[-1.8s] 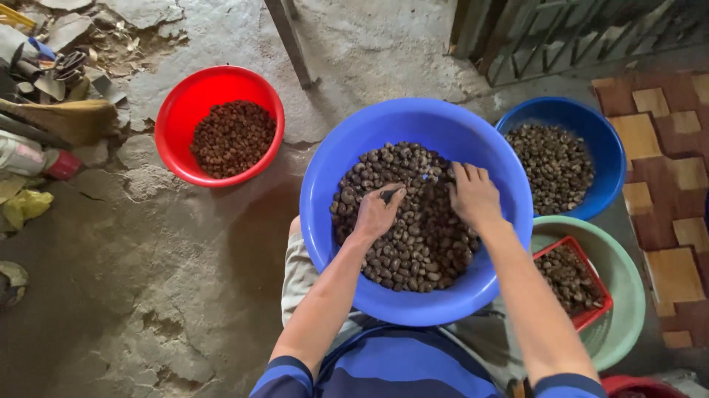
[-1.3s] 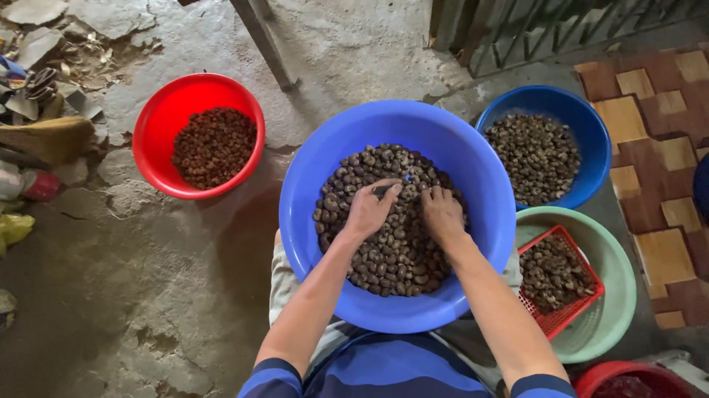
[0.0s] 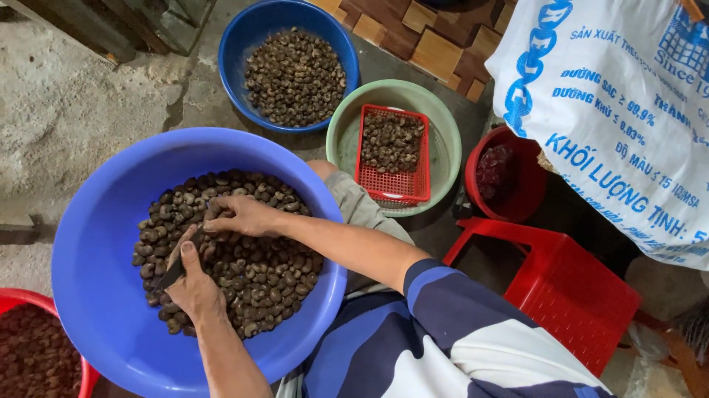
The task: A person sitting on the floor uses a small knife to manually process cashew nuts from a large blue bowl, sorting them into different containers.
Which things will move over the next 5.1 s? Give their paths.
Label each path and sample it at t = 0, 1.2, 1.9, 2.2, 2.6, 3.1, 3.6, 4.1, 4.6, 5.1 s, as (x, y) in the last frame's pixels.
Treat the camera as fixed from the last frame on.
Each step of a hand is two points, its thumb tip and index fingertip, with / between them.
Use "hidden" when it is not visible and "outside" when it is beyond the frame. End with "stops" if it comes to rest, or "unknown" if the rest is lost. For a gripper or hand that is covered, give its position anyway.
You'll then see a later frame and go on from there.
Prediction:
brown cashew nut: (209, 220) (206, 226) (205, 226) (200, 231) (196, 224) (198, 225) (195, 221) (194, 220) (199, 216) (192, 218)
right hand: (205, 225)/(210, 223) (199, 236)/(206, 207) (205, 235)/(207, 215) (205, 236)/(214, 224) (201, 233)/(202, 223) (199, 230)/(197, 220) (196, 226)/(193, 220) (198, 227)/(198, 219) (205, 222)/(205, 211) (197, 221)/(199, 219)

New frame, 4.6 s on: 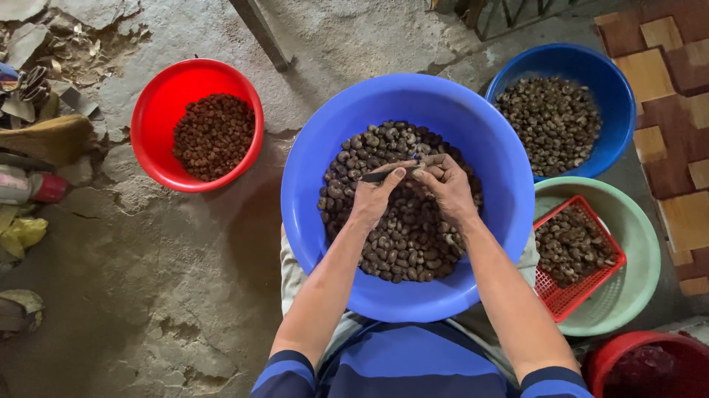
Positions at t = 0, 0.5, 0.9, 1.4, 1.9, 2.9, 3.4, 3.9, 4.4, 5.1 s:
small dark knife: (382, 175) (379, 173) (381, 174) (363, 171) (363, 162) (363, 166) (374, 171) (373, 173) (371, 173) (366, 166)
brown cashew nut: (419, 165) (416, 162) (414, 164) (431, 166) (594, 216) hidden hidden hidden hidden hidden
left hand: (405, 168)/(414, 163) (397, 167)/(405, 161) (403, 168)/(410, 162) (393, 162)/(392, 159) (376, 154)/(385, 151) (383, 164)/(385, 159) (396, 161)/(397, 158) (399, 167)/(396, 162) (397, 165)/(395, 161) (386, 163)/(384, 160)
right hand: (419, 173)/(424, 165) (419, 167)/(417, 166) (416, 169)/(413, 167) (427, 175)/(428, 167) (581, 214)/(594, 211) (413, 190)/(411, 185) (413, 171)/(428, 156) (408, 180)/(414, 161) (407, 180)/(414, 160) (401, 172)/(403, 161)

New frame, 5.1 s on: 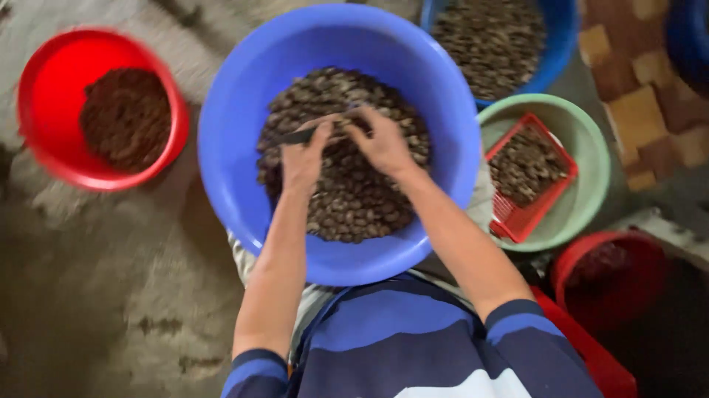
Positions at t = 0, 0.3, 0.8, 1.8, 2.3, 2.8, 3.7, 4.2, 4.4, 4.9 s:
brown cashew nut: (342, 123) (337, 123) (334, 124) (335, 124) (340, 119) (341, 112) (546, 129) hidden hidden hidden
left hand: (324, 126)/(323, 122) (323, 122)/(329, 116) (326, 123)/(329, 116) (324, 119)/(331, 112) (327, 121)/(332, 112) (323, 119)/(331, 110) (324, 115)/(326, 107) (320, 113)/(323, 107) (320, 114)/(324, 108) (331, 118)/(331, 109)
right hand: (343, 132)/(343, 119) (343, 129)/(342, 115) (338, 128)/(339, 120) (342, 125)/(344, 121) (341, 121)/(344, 128) (345, 119)/(348, 125) (543, 134)/(545, 131) (438, 117)/(431, 108) (391, 147)/(388, 137) (357, 117)/(354, 121)

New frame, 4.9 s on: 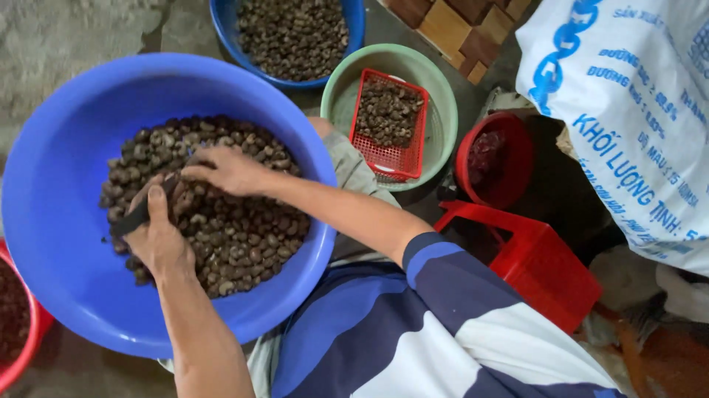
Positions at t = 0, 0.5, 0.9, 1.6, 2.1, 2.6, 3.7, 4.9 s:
small dark knife: (140, 213) (147, 218) (141, 220) (164, 210) (158, 213) (158, 213) (168, 214) (156, 212)
brown cashew nut: (182, 176) (181, 177) (181, 181) (187, 179) (177, 181) (178, 181) (189, 189) (182, 190)
left hand: (159, 190)/(159, 179) (167, 191)/(166, 185) (162, 194)/(161, 186) (178, 191)/(173, 183) (166, 192)/(172, 180) (167, 192)/(172, 181) (176, 194)/(183, 181) (166, 190)/(175, 180)
right hand: (188, 173)/(194, 176) (188, 174)/(192, 180) (187, 181)/(185, 177) (185, 192)/(181, 179) (184, 184)/(177, 179) (182, 184)/(183, 178) (187, 190)/(179, 178) (186, 195)/(183, 179)

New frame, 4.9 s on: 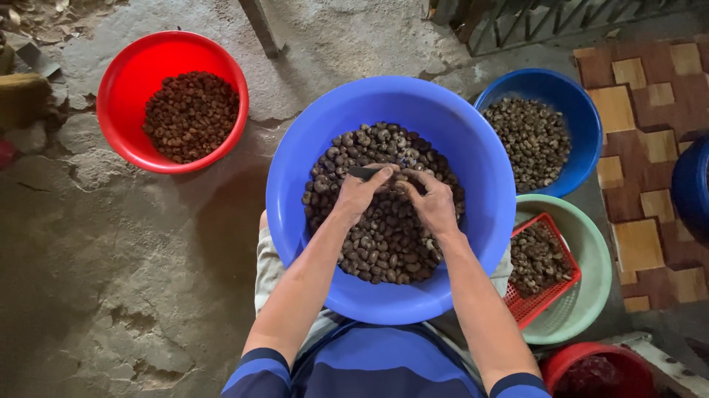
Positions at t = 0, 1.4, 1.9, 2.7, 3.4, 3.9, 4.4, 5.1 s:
brown cashew nut: (399, 178) (403, 179) (411, 175) (565, 236) hidden hidden hidden hidden
left hand: (390, 169)/(394, 167) (409, 178)/(407, 175) (389, 174)/(392, 166) (380, 164)/(383, 163) (384, 163)/(383, 157) (379, 169)/(381, 161) (400, 169)/(399, 167) (392, 162)/(391, 159)
right hand: (399, 183)/(405, 173) (408, 184)/(412, 180) (410, 184)/(405, 173) (554, 236)/(576, 228) (380, 206)/(379, 197) (387, 213)/(386, 199) (398, 180)/(406, 170) (404, 179)/(401, 169)

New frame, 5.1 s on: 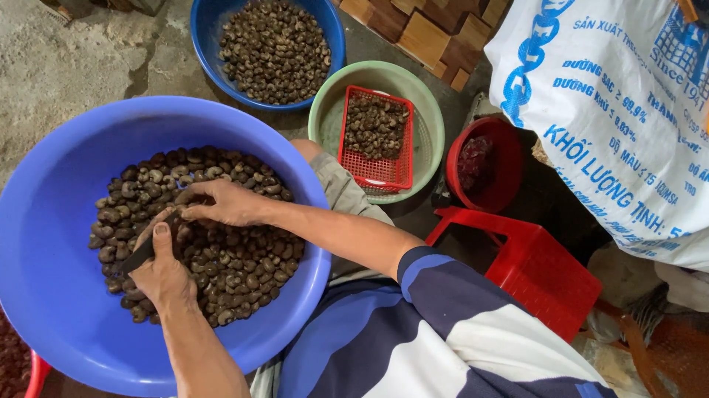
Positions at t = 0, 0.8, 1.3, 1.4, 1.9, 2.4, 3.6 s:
small dark knife: (145, 250) (144, 253) (141, 252) (150, 242) (151, 241) (155, 242) (161, 242)
left hand: (154, 217)/(158, 210) (161, 230)/(161, 221) (155, 218)/(160, 215) (161, 218)/(162, 214) (162, 215)/(172, 204) (166, 217)/(176, 205) (173, 218)/(174, 210)
right hand: (183, 216)/(179, 204) (190, 224)/(178, 208) (187, 222)/(184, 205) (191, 221)/(186, 203) (195, 207)/(188, 195) (197, 201)/(189, 194) (185, 220)/(184, 201)

